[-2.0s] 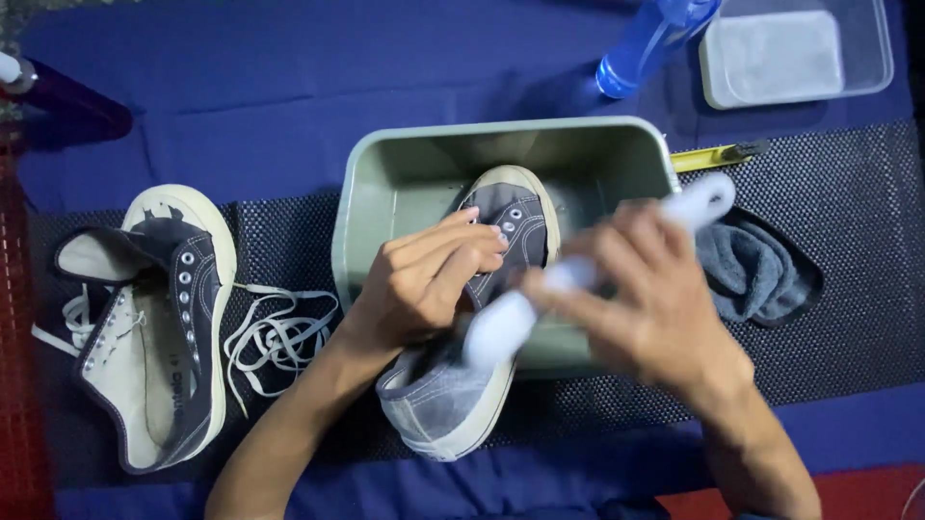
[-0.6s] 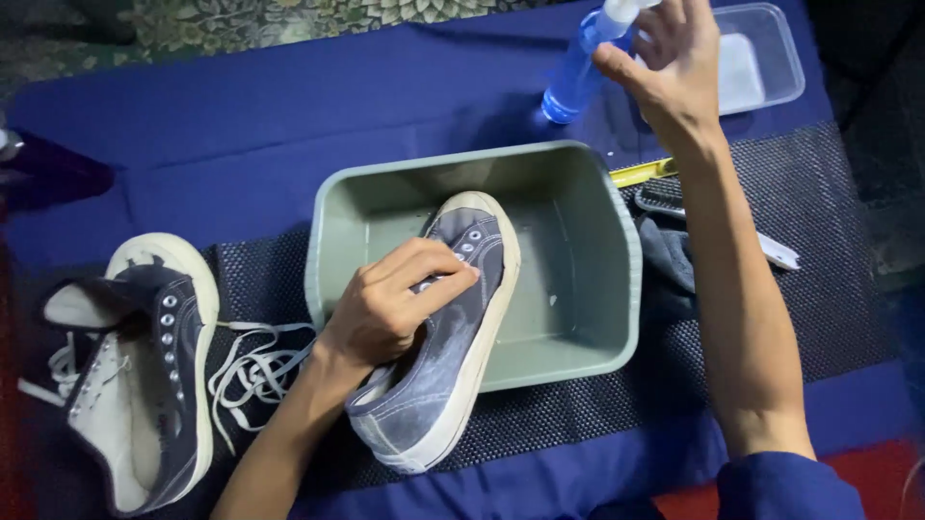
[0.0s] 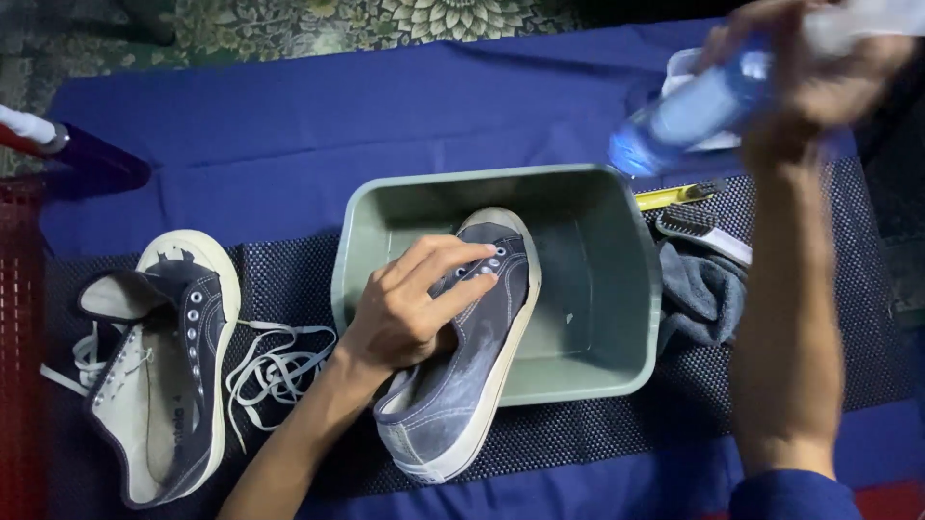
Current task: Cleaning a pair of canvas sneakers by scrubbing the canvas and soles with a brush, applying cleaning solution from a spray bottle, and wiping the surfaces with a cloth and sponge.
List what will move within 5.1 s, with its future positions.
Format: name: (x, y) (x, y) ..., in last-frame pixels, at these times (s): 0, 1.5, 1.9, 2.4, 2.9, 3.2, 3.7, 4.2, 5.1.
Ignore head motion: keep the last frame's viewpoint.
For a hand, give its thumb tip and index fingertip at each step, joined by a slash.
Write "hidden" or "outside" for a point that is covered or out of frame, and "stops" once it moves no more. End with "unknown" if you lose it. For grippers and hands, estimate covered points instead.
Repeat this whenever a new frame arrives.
white scrub brush: (728, 246) (728, 246) (728, 246) (753, 232) (560, 325) (559, 267) (563, 227) (572, 218) (555, 258)
blue spray bottle: (723, 95) (647, 68) (636, 76) stops
left hand: (466, 277)/(490, 274) (461, 274)/(488, 279) (451, 282)/(490, 281) (465, 275)/(490, 282) (458, 277)/(502, 297) (443, 269)/(501, 283) (441, 271)/(499, 273) (444, 283)/(487, 282) (455, 295)/(481, 287)
right hand: outside/(829, 14) (639, 6)/(645, 28) (730, 247)/(743, 205) (771, 248)/(767, 228) (515, 339)/(528, 336) (529, 281)/(548, 284) (526, 238)/(555, 244) (526, 233)/(565, 240) (512, 263)/(530, 280)

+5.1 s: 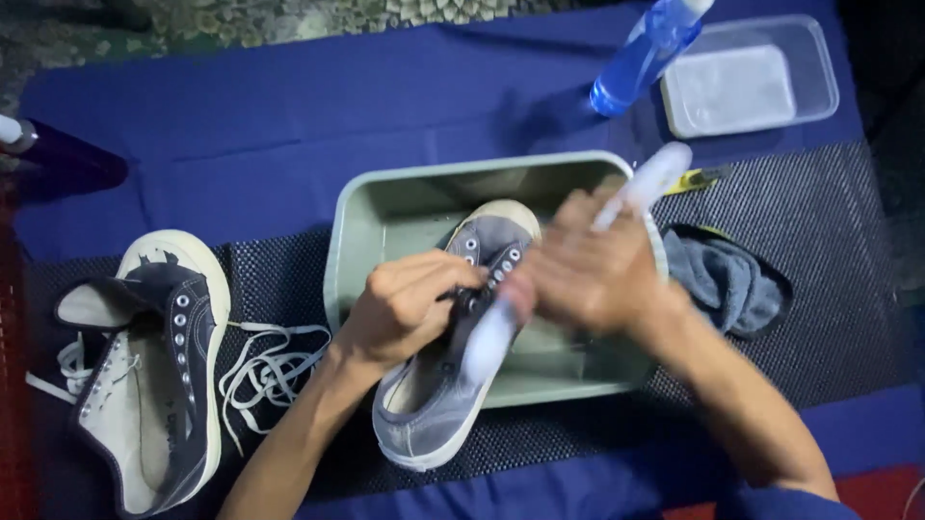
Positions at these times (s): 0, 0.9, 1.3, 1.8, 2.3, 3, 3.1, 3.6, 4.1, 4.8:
white scrub brush: (575, 263) (569, 323) (598, 271) (574, 295) (552, 271) (578, 212) (548, 278) (544, 276) (541, 278) (547, 287)
left hand: (457, 291)/(484, 282) (452, 279)/(495, 287) (471, 272)/(485, 289) (471, 273)/(480, 291) (468, 280)/(470, 270) (458, 278)/(463, 263) (473, 295)/(475, 269) (472, 295)/(474, 266) (475, 292)/(475, 268) (467, 286)/(484, 255)
right hand: (520, 260)/(537, 276) (512, 332)/(540, 332) (541, 271)/(554, 285) (516, 315)/(534, 313) (479, 293)/(508, 296) (498, 240)/(519, 240) (455, 336)/(491, 307) (440, 341)/(487, 318) (436, 329)/(505, 312) (478, 302)/(514, 315)

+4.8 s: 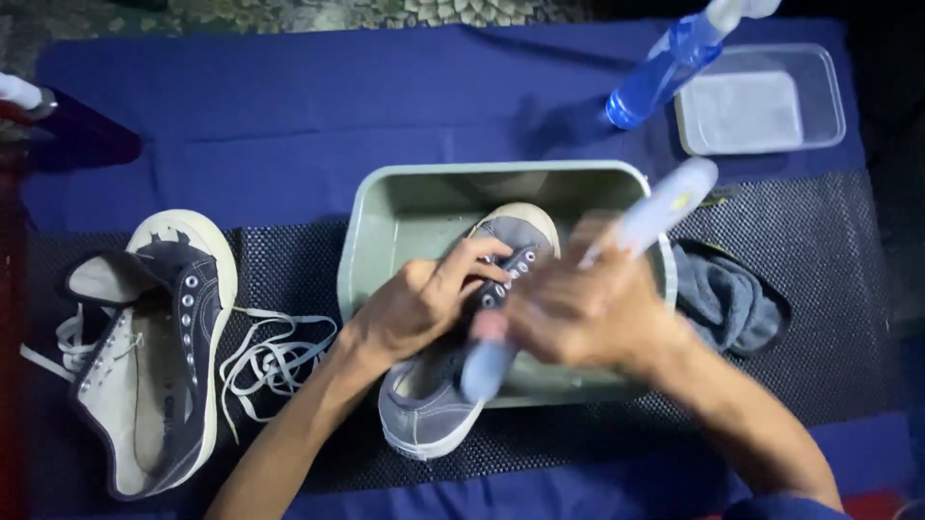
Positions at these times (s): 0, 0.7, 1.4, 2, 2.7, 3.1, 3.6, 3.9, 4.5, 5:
white scrub brush: (585, 279) (602, 277) (596, 308) (539, 383) (561, 361) (562, 387) (552, 362) (545, 358) (546, 396) (535, 404)
left hand: (484, 282)/(503, 252) (486, 270)/(516, 256) (485, 272)/(514, 284) (466, 274)/(508, 272) (471, 277)/(507, 276) (472, 275)/(508, 276) (475, 280)/(505, 273) (473, 275)/(506, 273) stops
right hand: (500, 297)/(533, 312) (522, 297)/(548, 308) (533, 304)/(560, 320) (446, 376)/(507, 394) (496, 326)/(523, 363) (488, 368)/(529, 396) (476, 322)/(515, 370) (469, 318)/(511, 366) (473, 375)/(513, 396) (423, 404)/(482, 413)

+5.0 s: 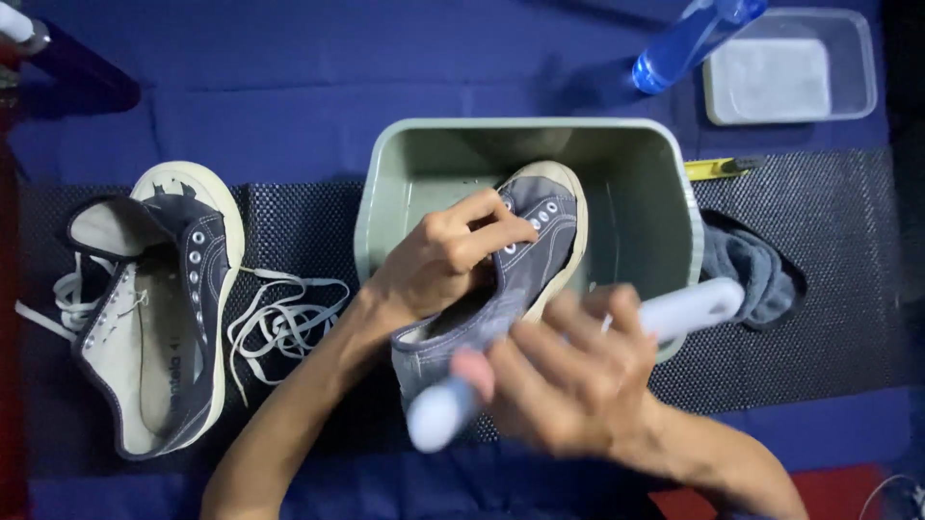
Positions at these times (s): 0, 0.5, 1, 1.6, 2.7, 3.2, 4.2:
white scrub brush: (575, 360) (587, 392) (587, 359) (639, 270) (690, 223) (682, 225) (689, 244)
left hand: (493, 236)/(533, 233) (493, 243)/(534, 248) (492, 233)/(532, 237) (514, 234)/(538, 235) (503, 238)/(534, 239) (509, 235)/(535, 243) (501, 233)/(531, 246)
right hand: (459, 357)/(516, 369) (443, 408)/(499, 402) (514, 380)/(560, 383) (578, 260)/(601, 284) (587, 220)/(609, 246) (592, 212)/(612, 241) (603, 217)/(618, 258)

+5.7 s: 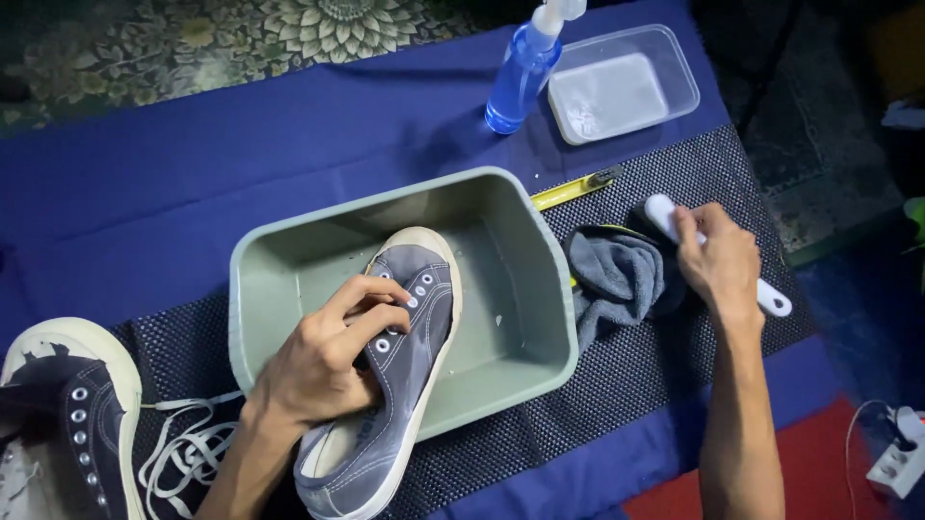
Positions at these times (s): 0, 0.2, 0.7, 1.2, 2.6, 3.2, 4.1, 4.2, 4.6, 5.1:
dark gray canvas sneaker: (389, 373) (388, 374) (384, 373) (385, 366) (379, 374) (360, 373) stops
white scrub brush: (715, 256) (708, 259) (708, 259) (704, 268) (577, 246) (490, 266) (482, 261) (498, 211) (493, 234) (480, 245)
left hand: (378, 342)/(403, 329) (360, 338)/(390, 330) (362, 328)/(390, 326) (362, 325)/(387, 324) (366, 334)/(391, 325) (373, 337)/(357, 345) (384, 347)/(366, 350) (383, 339)/(363, 352) (386, 343)/(359, 353) (380, 335)/(367, 337)
right hand: (681, 212)/(684, 227) (669, 186)/(698, 176) (545, 84)/(609, 5) (688, 285)/(707, 265) (573, 259)/(578, 244) (509, 275)/(462, 272) (493, 285)/(456, 279) (484, 227)/(464, 226) (493, 253)/(482, 254) (494, 262)/(462, 254)

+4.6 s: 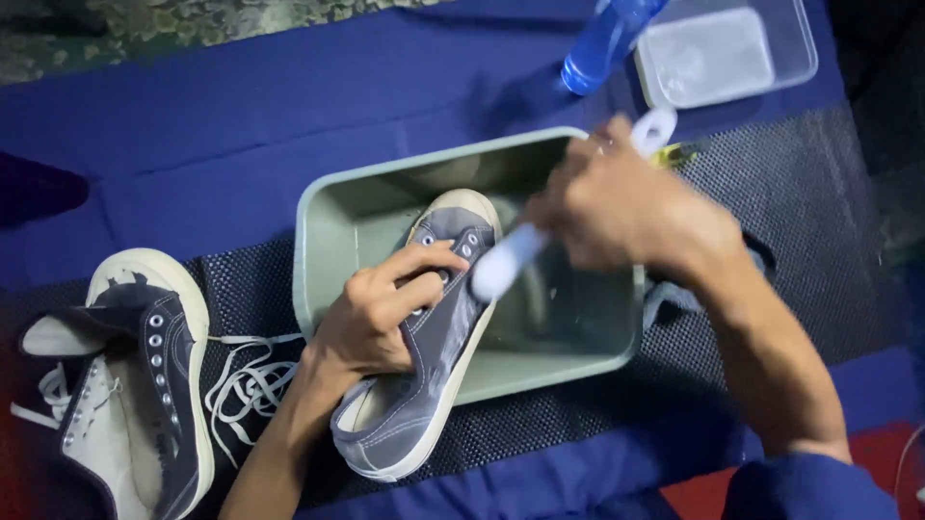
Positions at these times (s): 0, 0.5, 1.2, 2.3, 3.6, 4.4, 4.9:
white scrub brush: (572, 204) (558, 214) (503, 231) (583, 265) (599, 283) (600, 318) (607, 311)
left hand: (448, 306)/(421, 313) (443, 298)/(430, 298) (442, 282)/(436, 258) (404, 293)/(447, 230) (439, 270)/(428, 305) stops
right hand: (563, 224)/(549, 224) (563, 234)/(530, 222) (498, 239)/(470, 255) (541, 274)/(553, 256) (571, 285)/(529, 221) (581, 318)/(520, 256) (585, 317)/(521, 253)

